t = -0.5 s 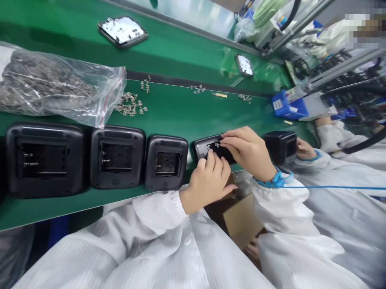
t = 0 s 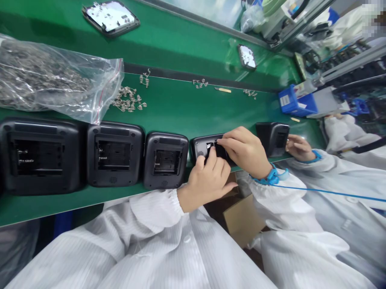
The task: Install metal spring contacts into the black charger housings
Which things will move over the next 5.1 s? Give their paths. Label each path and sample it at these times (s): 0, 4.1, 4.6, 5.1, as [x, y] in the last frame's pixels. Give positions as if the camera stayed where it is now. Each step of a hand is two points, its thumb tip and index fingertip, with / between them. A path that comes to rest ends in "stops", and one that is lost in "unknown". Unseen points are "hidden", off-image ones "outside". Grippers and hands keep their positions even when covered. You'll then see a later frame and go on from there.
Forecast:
black charger housing: [209, 149] [203, 155] stops

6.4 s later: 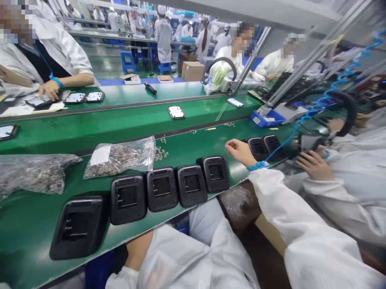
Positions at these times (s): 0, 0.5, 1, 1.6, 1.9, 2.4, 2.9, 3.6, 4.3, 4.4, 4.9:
black charger housing: [215, 173] [215, 173] [218, 175] [218, 175] [214, 178] [198, 179] [185, 179] [163, 187] [160, 188] stops
black charger housing: [192, 185] [192, 185] [192, 185] [192, 185] [192, 185] [192, 185] [159, 193] [130, 200] [127, 199] stops
black charger housing: [257, 149] [257, 149] [257, 149] [257, 149] [257, 149] hidden hidden hidden [240, 148] [227, 163] [199, 177]
black charger housing: [162, 189] [162, 189] [162, 189] [162, 189] [162, 189] [140, 197] [85, 214] stops
black charger housing: [128, 198] [128, 198] [128, 198] [132, 199] [125, 204] [37, 234] stops
black charger housing: [80, 226] [80, 226] [80, 226] [89, 209] [80, 220] [52, 235] [52, 235] hidden hidden hidden hidden
metal spring contact: [227, 145] [224, 169] [218, 186] [216, 188] [212, 195] [196, 197] [182, 195] [158, 201] hidden hidden hidden
left hand: [152, 219]/[149, 209] [155, 219]/[149, 215] [151, 251]/[144, 250] [118, 206]/[89, 209] [116, 213]/[91, 214] [131, 207]/[106, 206] [164, 215]/[153, 208] [161, 206]/[145, 200] [185, 209]/[174, 199] [192, 206]/[186, 198] [217, 201]/[205, 181]
right hand: [226, 146]/[226, 147] [224, 169]/[225, 168] [219, 186]/[219, 186] [217, 188]/[217, 188] [213, 193]/[214, 196] [197, 195]/[198, 197] [183, 193]/[184, 196] [161, 198]/[159, 202] [237, 151]/[236, 152] [224, 156]/[223, 157] [202, 168]/[201, 171]

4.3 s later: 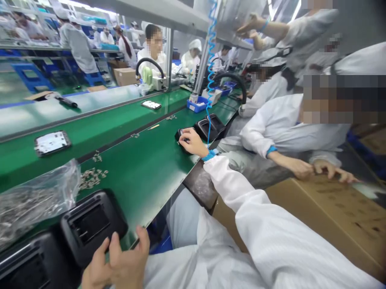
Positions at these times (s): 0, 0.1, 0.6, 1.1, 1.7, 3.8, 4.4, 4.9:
black charger housing: [183, 138] [175, 157] [140, 193] [142, 192] [144, 192] [137, 193] [131, 190] [136, 191]
left hand: [145, 231]/[120, 231] [149, 223]/[134, 221] [172, 202]/[156, 186] [175, 203]/[156, 185] [173, 202]/[157, 186] [166, 207]/[144, 196] [162, 198]/[146, 193] [194, 205]/[188, 194]
right hand: [180, 142]/[179, 143] [169, 151]/[168, 153] [146, 174]/[147, 178] [147, 174]/[150, 176] [148, 175]/[149, 180] unknown

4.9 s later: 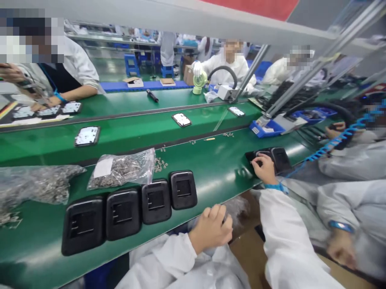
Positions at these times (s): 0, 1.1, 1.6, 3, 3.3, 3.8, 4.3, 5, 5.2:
black charger housing: [258, 163] [213, 186] [213, 185] [215, 186] [207, 180] [203, 183] [202, 184] [179, 186] [174, 186]
black charger housing: [279, 160] [279, 160] [279, 160] [279, 160] [279, 160] [279, 160] [279, 160] [279, 160] [259, 164]
left hand: [229, 228]/[228, 216] [235, 208]/[227, 196] [236, 206]/[226, 195] [236, 210]/[223, 191] [237, 214]/[230, 195] [233, 210]/[223, 195] [230, 207]/[222, 195] [200, 202]/[191, 192] [197, 202]/[186, 193]
right hand: [253, 158]/[255, 160] [215, 176]/[215, 178] [216, 177]/[216, 179] [218, 179]/[219, 181] [208, 175]/[211, 173] [167, 149]/[166, 149] [170, 149]/[168, 148] unknown

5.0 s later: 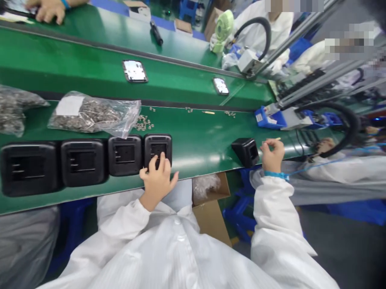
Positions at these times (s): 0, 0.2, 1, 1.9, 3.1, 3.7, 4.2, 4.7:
black charger housing: [158, 151] [152, 149] [127, 157] stops
black charger housing: [245, 152] [245, 151] [194, 152] [194, 153] [181, 151] [181, 151] [181, 150] [159, 158]
left hand: [175, 170]/[168, 159] [172, 169]/[163, 159] [203, 169]/[200, 157] [203, 169]/[199, 157] [206, 170]/[193, 154] [177, 189]/[173, 180] [151, 185]/[151, 183] [153, 186]/[154, 184]

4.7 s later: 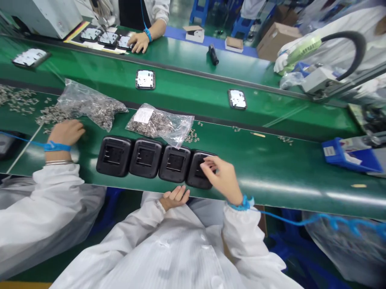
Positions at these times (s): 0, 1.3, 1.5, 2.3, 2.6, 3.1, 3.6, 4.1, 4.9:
left hand: [185, 194]/[187, 193] [182, 196]/[180, 196] stops
right hand: [203, 164]/[204, 158] [220, 132]/[217, 131] [221, 132]/[220, 134] [222, 131]/[224, 133] [216, 138]/[217, 136] [203, 140]/[198, 137] [202, 137]/[195, 134] [202, 136]/[199, 135] [200, 140]/[199, 137]

